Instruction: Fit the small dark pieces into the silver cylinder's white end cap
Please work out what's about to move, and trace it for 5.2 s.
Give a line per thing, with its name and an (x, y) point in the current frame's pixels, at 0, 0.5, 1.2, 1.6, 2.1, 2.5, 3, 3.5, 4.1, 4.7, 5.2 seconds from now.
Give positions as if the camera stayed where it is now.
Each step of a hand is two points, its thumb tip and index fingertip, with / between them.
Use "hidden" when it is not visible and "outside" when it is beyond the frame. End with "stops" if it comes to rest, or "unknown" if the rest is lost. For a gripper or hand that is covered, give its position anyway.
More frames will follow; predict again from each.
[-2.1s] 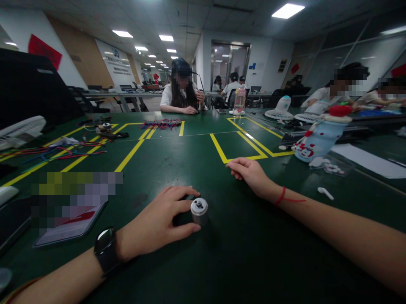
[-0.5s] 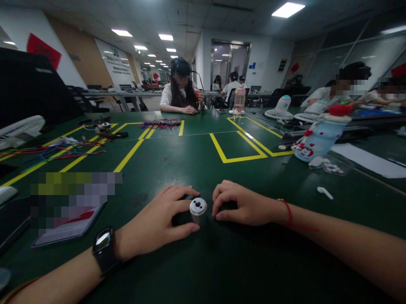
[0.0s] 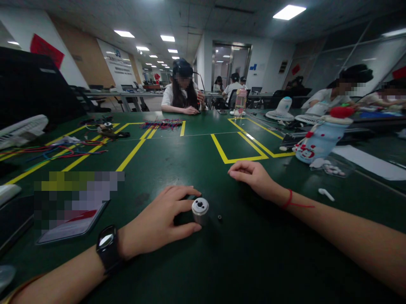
small dark ring-shaped piece: (219, 217) (219, 217) (205, 195) (200, 201) (199, 203) (201, 204) (201, 204) (201, 204) (214, 213) (219, 217) (219, 217)
right hand: (229, 175)/(230, 173) (234, 164)/(232, 165) (208, 200)/(205, 194) (203, 204)/(199, 200) (202, 208)/(198, 203) (232, 164)/(229, 164) (227, 173)/(224, 173) (215, 188)/(211, 187) (216, 215)/(213, 213) (220, 200)/(216, 198) (223, 181)/(222, 183)

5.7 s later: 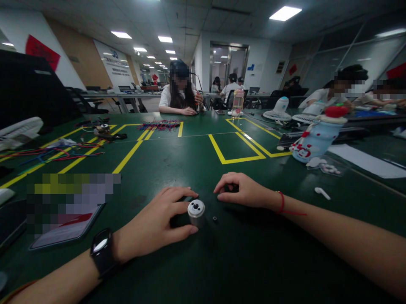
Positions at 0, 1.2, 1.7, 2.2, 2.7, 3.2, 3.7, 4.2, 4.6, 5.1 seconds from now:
small dark ring-shaped piece: (214, 219) (214, 219) (214, 219) (194, 204) (207, 199) (213, 213) (214, 213) (213, 214) (213, 214) (192, 207)
left hand: (194, 229)/(201, 213) (192, 228)/(200, 210) (193, 229)/(201, 210) (193, 228)/(199, 214) (194, 229)/(200, 213) (195, 228)/(201, 214) (194, 229)/(201, 216) (192, 231)/(198, 218) stops
right hand: (219, 200)/(216, 195) (227, 162)/(226, 168) (222, 171)/(224, 176) (199, 207)/(190, 201) (208, 201)/(207, 200) (218, 216)/(215, 215) (219, 216)/(214, 212) (207, 209)/(203, 202) (216, 207)/(213, 203) (196, 209)/(193, 202)

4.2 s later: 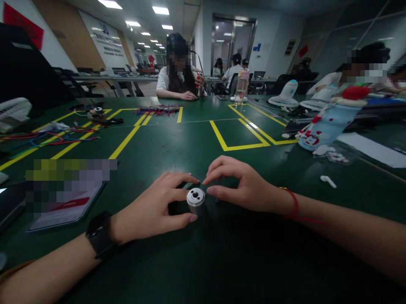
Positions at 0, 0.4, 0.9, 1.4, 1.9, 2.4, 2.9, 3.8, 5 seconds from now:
small dark ring-shaped piece: (217, 200) (217, 200) (193, 192) (196, 196) (196, 196) (193, 194) (216, 198) (197, 195) (197, 195)
left hand: (193, 217)/(199, 204) (192, 218)/(199, 206) (192, 219)/(197, 207) (193, 218)/(202, 200) (193, 218)/(200, 202) (193, 218)/(201, 203) (192, 216)/(201, 201) (193, 217)/(204, 198) (193, 216)/(199, 204)
right hand: (210, 194)/(205, 187) (220, 193)/(216, 188) (197, 194)/(194, 187) (219, 166)/(220, 172) (204, 182)/(199, 176) (193, 200)/(191, 196) (220, 201)/(218, 198) (238, 146)/(239, 151) (195, 196)/(190, 199)

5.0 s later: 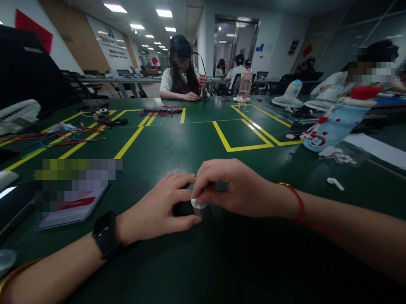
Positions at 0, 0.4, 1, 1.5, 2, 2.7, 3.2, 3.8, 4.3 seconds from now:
small dark ring-shaped piece: (201, 196) (201, 196) (201, 196) (201, 196) (199, 196) (217, 202) (221, 203) (221, 203) hidden
left hand: (198, 217)/(204, 205) (198, 218)/(204, 204) (198, 218)/(206, 202) (198, 219)/(208, 199) (199, 218)/(206, 204) (196, 218)/(205, 204) (198, 218)/(208, 199) stops
right hand: (201, 197)/(196, 200) (198, 197)/(193, 198) (210, 173)/(207, 167) (226, 151)/(226, 153) (205, 201)/(201, 197) (223, 207)/(218, 202) (226, 187)/(217, 182) (230, 154)/(227, 153) (231, 228)/(215, 210)

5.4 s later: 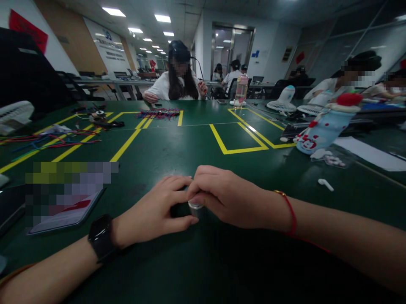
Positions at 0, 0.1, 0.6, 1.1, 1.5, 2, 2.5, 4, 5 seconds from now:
left hand: (194, 219)/(201, 206) (194, 219)/(202, 204) (193, 218)/(201, 203) (196, 219)/(204, 204) (196, 219)/(208, 199) (196, 218)/(208, 198) (197, 219)/(207, 201) (193, 219)/(203, 201) (196, 218)/(206, 199)
right hand: (192, 199)/(190, 206) (193, 198)/(190, 204) (195, 200)/(187, 204) (198, 200)/(190, 192) (225, 152)/(225, 155) (222, 159)/(221, 160) (215, 168)/(214, 168) (215, 201)/(215, 199) (219, 206)/(216, 201)

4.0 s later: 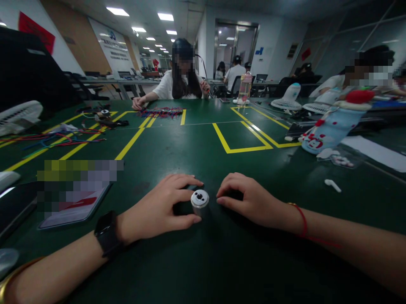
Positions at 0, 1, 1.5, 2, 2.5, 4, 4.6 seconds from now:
small dark ring-shaped piece: (202, 196) (202, 196) (202, 196) (207, 193) (211, 190) hidden (199, 198)
right hand: (219, 200)/(218, 198) (222, 206)/(219, 200) (235, 167)/(234, 169) (225, 225)/(217, 203) (215, 195)/(212, 190) (202, 201)/(198, 198) (237, 161)/(234, 163)

